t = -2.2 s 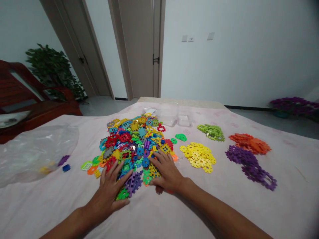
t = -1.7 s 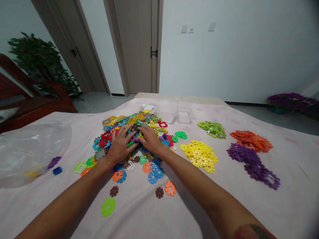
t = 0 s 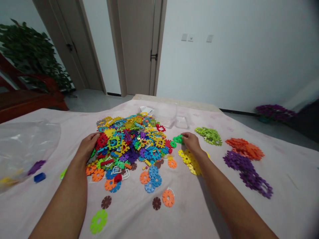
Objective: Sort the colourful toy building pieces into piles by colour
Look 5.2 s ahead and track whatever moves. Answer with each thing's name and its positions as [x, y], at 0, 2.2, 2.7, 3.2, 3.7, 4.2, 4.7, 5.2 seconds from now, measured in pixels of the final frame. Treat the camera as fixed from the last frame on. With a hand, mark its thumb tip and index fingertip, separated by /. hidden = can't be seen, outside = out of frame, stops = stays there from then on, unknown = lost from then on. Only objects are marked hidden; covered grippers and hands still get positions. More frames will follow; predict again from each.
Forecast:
green flower-shaped disc: hidden hidden hidden [120, 164] [123, 160] [132, 155] [186, 138] hidden
right hand: [183, 137]/[181, 135] [173, 142]/[175, 136] [174, 144]/[174, 136] [146, 155]/[143, 157] [127, 162]/[129, 157] [136, 154]/[136, 157] [190, 138]/[188, 135] [126, 163]/[121, 164]

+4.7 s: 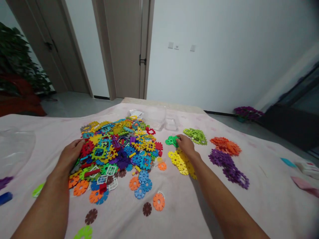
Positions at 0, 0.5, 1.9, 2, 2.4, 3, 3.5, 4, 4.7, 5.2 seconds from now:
heap of mixed-colour building pieces: [117, 149] [117, 149] [117, 149] [117, 149] [117, 149] [117, 149] [117, 149] [117, 149] [123, 152] [125, 155]
green flower-shaped disc: hidden [106, 168] [116, 164] [117, 162] [125, 154] [142, 142] [173, 139] [175, 140] hidden hidden
left hand: [84, 140]/[84, 141] [84, 140]/[86, 140] [84, 140]/[86, 140] [84, 140]/[86, 140] [84, 140]/[86, 140] [84, 140]/[85, 141] [84, 140]/[84, 142] [84, 139]/[84, 141] [104, 141]/[102, 135] [126, 147]/[125, 137]
right hand: [178, 139]/[176, 136] [114, 170]/[108, 172] [117, 163]/[118, 163] [119, 161]/[119, 161] [126, 153]/[127, 154] [144, 141]/[145, 141] [177, 137]/[176, 135] [175, 158]/[174, 156] [154, 163]/[152, 155] [157, 160]/[155, 152]

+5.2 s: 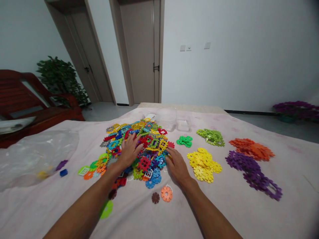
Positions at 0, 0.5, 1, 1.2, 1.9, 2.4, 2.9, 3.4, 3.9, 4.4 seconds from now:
yellow flower-shaped disc: hidden hidden hidden hidden hidden [116, 142] [154, 158] [191, 152] hidden hidden
left hand: [139, 144]/[139, 136] [116, 149]/[114, 147] [123, 131]/[128, 127] [105, 139]/[106, 135] [120, 149]/[120, 146] [119, 141]/[119, 143] [152, 156]/[151, 159] [130, 141]/[131, 142] [136, 149]/[137, 147] [113, 145]/[117, 144]
right hand: [166, 157]/[165, 150] [165, 158]/[164, 149] [166, 157]/[164, 149] [166, 157]/[165, 149] [165, 157]/[160, 154] [166, 157]/[160, 155] [157, 160]/[156, 160] [194, 150]/[190, 148] [184, 153]/[181, 152] [137, 161]/[138, 160]

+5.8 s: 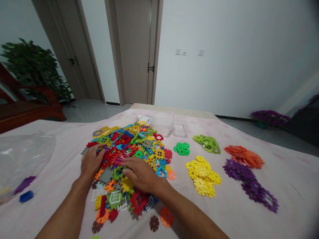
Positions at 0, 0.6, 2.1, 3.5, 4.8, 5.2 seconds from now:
green flower-shaped disc: [139, 155] [139, 152] [182, 148] hidden hidden hidden
right hand: [125, 168]/[121, 164] [140, 154]/[141, 153] [142, 158]/[134, 159] [175, 144]/[174, 144] [164, 142]/[163, 142] [165, 146]/[162, 145]

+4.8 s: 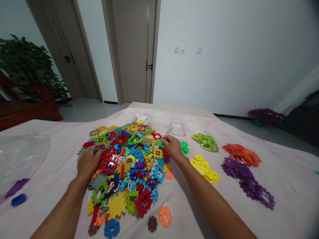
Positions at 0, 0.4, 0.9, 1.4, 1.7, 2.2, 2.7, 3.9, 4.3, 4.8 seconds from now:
green flower-shaped disc: hidden hidden hidden [144, 150] [146, 151] [142, 152] [173, 144] hidden hidden hidden
right hand: [163, 141]/[161, 141] [163, 145]/[160, 144] [138, 158]/[134, 158] [146, 153]/[145, 152] [147, 153]/[146, 151] [145, 152]/[147, 154] [175, 142]/[174, 142] [142, 151]/[144, 149] [146, 149]/[145, 149] [144, 153]/[144, 151]

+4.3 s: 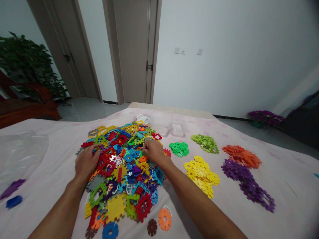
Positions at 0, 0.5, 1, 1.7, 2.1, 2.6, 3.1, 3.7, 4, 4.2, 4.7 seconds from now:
green flower-shaped disc: [142, 148] [142, 148] [171, 145] hidden hidden hidden hidden hidden hidden hidden hidden
green flower-shaped disc: hidden hidden hidden hidden [129, 150] [143, 144] [177, 146] hidden hidden hidden hidden
green flower-shaped disc: hidden hidden hidden hidden hidden hidden hidden [132, 139] [131, 141] [135, 142] [178, 143]
right hand: [146, 150]/[145, 150] [144, 153]/[144, 151] [172, 141]/[171, 142] [132, 152]/[130, 151] [128, 154]/[126, 152] [148, 144]/[146, 146] [181, 141]/[179, 142] [134, 143]/[134, 143] [132, 143]/[132, 144] [135, 140]/[135, 142] [181, 140]/[179, 139]

